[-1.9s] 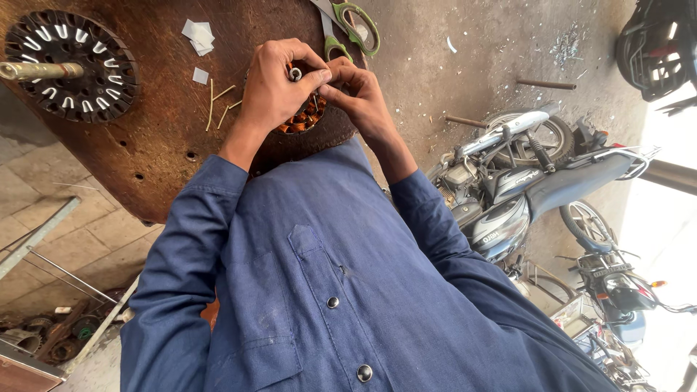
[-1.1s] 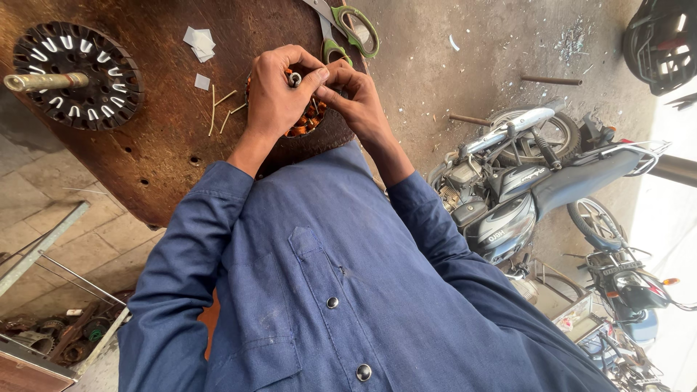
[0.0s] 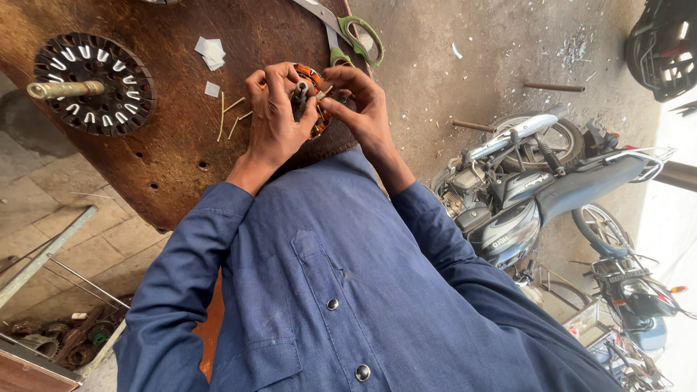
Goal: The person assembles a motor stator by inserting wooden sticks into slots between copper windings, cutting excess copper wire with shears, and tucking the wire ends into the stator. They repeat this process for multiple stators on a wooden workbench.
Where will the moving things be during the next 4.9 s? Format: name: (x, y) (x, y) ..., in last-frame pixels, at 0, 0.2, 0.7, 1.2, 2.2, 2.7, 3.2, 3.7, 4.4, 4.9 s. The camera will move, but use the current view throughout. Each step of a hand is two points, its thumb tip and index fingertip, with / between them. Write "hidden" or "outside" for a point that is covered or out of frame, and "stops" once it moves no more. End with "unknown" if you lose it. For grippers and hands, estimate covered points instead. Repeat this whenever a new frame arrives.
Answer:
thin pale stick: (323, 94) (320, 95) (325, 90) (326, 89) hidden hidden hidden hidden (324, 136) (327, 133)
left hand: (319, 94)/(300, 73) (318, 93)/(298, 69) (316, 91)/(296, 69) (319, 90)/(302, 69) (356, 64)/(345, 59) (348, 75)/(339, 69) (341, 75)/(335, 64) (345, 74)/(341, 84) (314, 60)/(302, 48) (299, 64)/(302, 58)
right hand: (318, 96)/(320, 70) (320, 84)/(319, 76) (312, 88)/(336, 58) (309, 81)/(337, 50) (314, 86)/(345, 44) (321, 91)/(350, 38) (311, 95)/(338, 37) (318, 104)/(321, 90) (320, 117)/(326, 110) (323, 117)/(329, 115)

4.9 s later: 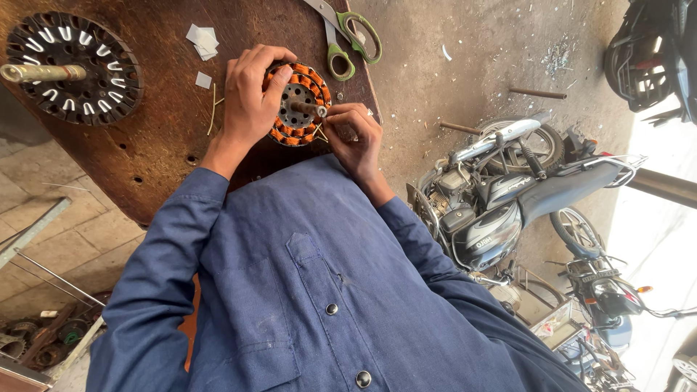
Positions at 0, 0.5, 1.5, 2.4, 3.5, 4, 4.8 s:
left hand: (294, 58)/(297, 53) (289, 52)/(294, 47) (289, 53)/(295, 46) (290, 50)/(297, 48) stops
right hand: (317, 114)/(323, 112) (322, 109)/(328, 105) (320, 106)/(328, 107) (323, 113)/(327, 110) (324, 108)/(327, 103) (325, 112)/(326, 106) (328, 103)/(326, 98)

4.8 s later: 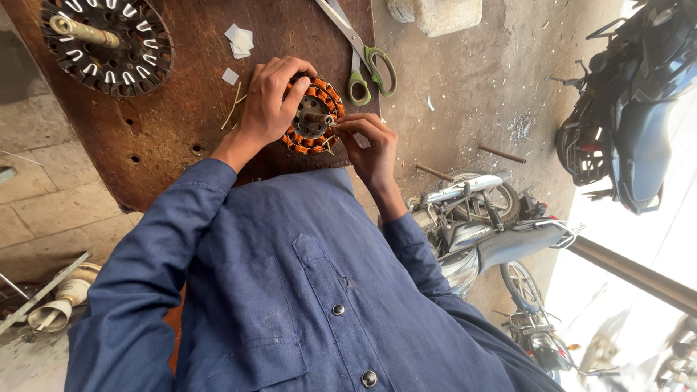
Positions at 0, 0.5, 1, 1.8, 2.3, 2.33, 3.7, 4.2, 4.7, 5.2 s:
thin pale stick: (329, 142) hidden hidden hidden hidden hidden (342, 102) (347, 105) (352, 109) hidden
left hand: (314, 67)/(321, 65) (325, 140)/(343, 97) (327, 134)/(358, 101) (329, 135)/(356, 98) (332, 129)/(349, 96) (332, 128)/(348, 97) (350, 100)/(342, 53) (340, 108)/(340, 91) (344, 104)/(338, 83) (379, 111)/(370, 85)
right hand: (334, 126)/(334, 121) (338, 129)/(341, 124) (335, 129)/(340, 126) (337, 136)/(345, 130) (333, 130)/(343, 110) (334, 129)/(345, 110) (334, 98)/(365, 92) (334, 96)/(377, 66) (334, 98)/(373, 77) (336, 111)/(391, 70)

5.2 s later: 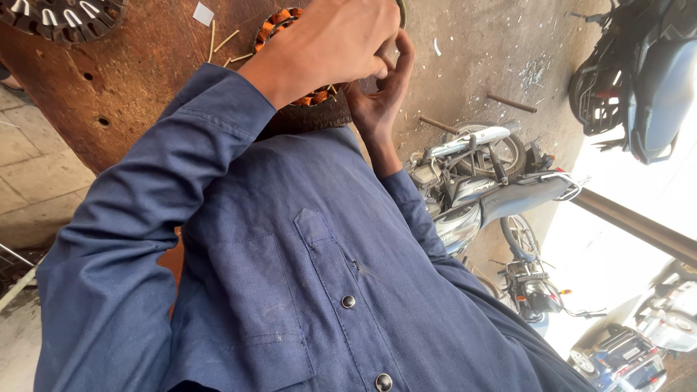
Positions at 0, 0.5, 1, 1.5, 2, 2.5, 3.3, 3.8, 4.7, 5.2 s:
left hand: (386, 61)/(375, 31) (387, 37)/(377, 28) (350, 28)/(322, 41) (331, 30)/(333, 33) (326, 22)/(329, 27) (327, 30)/(329, 33) (318, 12)/(321, 13) (330, 27)/(335, 28) (334, 23)/(335, 26) (321, 16)/(322, 19)
right hand: (339, 62)/(401, 12) (336, 60)/(369, 21) (338, 85)/(340, 74) (333, 91)/(343, 90) (332, 86)/(335, 80) (330, 82)/(332, 77) (340, 68)/(364, 61) (339, 79)/(351, 72) (336, 67)/(357, 37) (335, 64)/(353, 39)

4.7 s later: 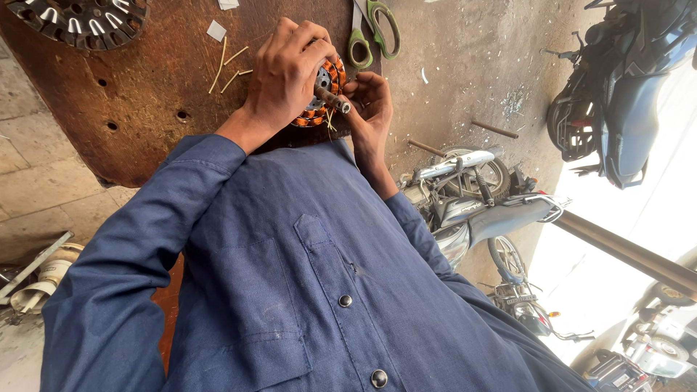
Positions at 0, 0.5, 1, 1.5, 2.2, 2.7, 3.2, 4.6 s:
small white paper square: (217, 30) (217, 30) (217, 30) (217, 30) (217, 30) (217, 30) (225, 31) (372, 115)
left hand: (336, 50)/(336, 52) (324, 43)/(325, 45) (326, 47)/(325, 50) (325, 48)/(325, 52) (319, 35)/(322, 39) (192, 18)/(205, 10) (227, 31)/(220, 14) (331, 108)/(326, 102)
right hand: (336, 89)/(356, 63) (335, 87)/(352, 65) (337, 96)/(356, 74) (336, 94)/(355, 74) (336, 82)/(350, 62) (382, 75)/(372, 89) (358, 82)/(362, 95) (367, 117)/(370, 114)

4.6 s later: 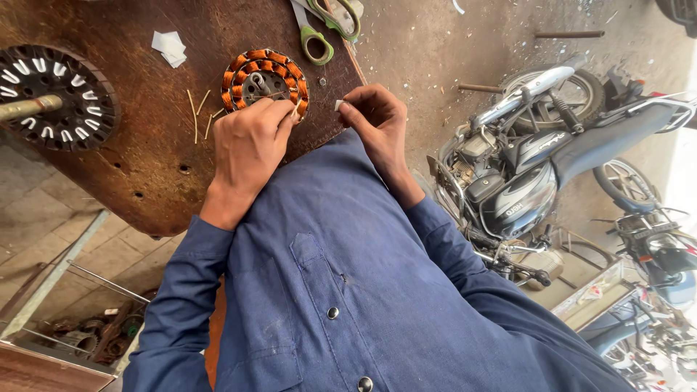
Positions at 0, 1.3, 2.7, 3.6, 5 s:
small white paper square: (340, 106) (292, 95) (293, 96) (292, 102) (299, 104)
left hand: (296, 114)/(290, 109) (286, 96)/(285, 84) (288, 96)/(285, 86) (284, 101)/(284, 75) (293, 93)/(289, 97)
right hand: (344, 106)/(346, 101) (297, 99)/(298, 84) (301, 101)/(309, 85) (300, 107)/(311, 97) (304, 103)/(329, 87)

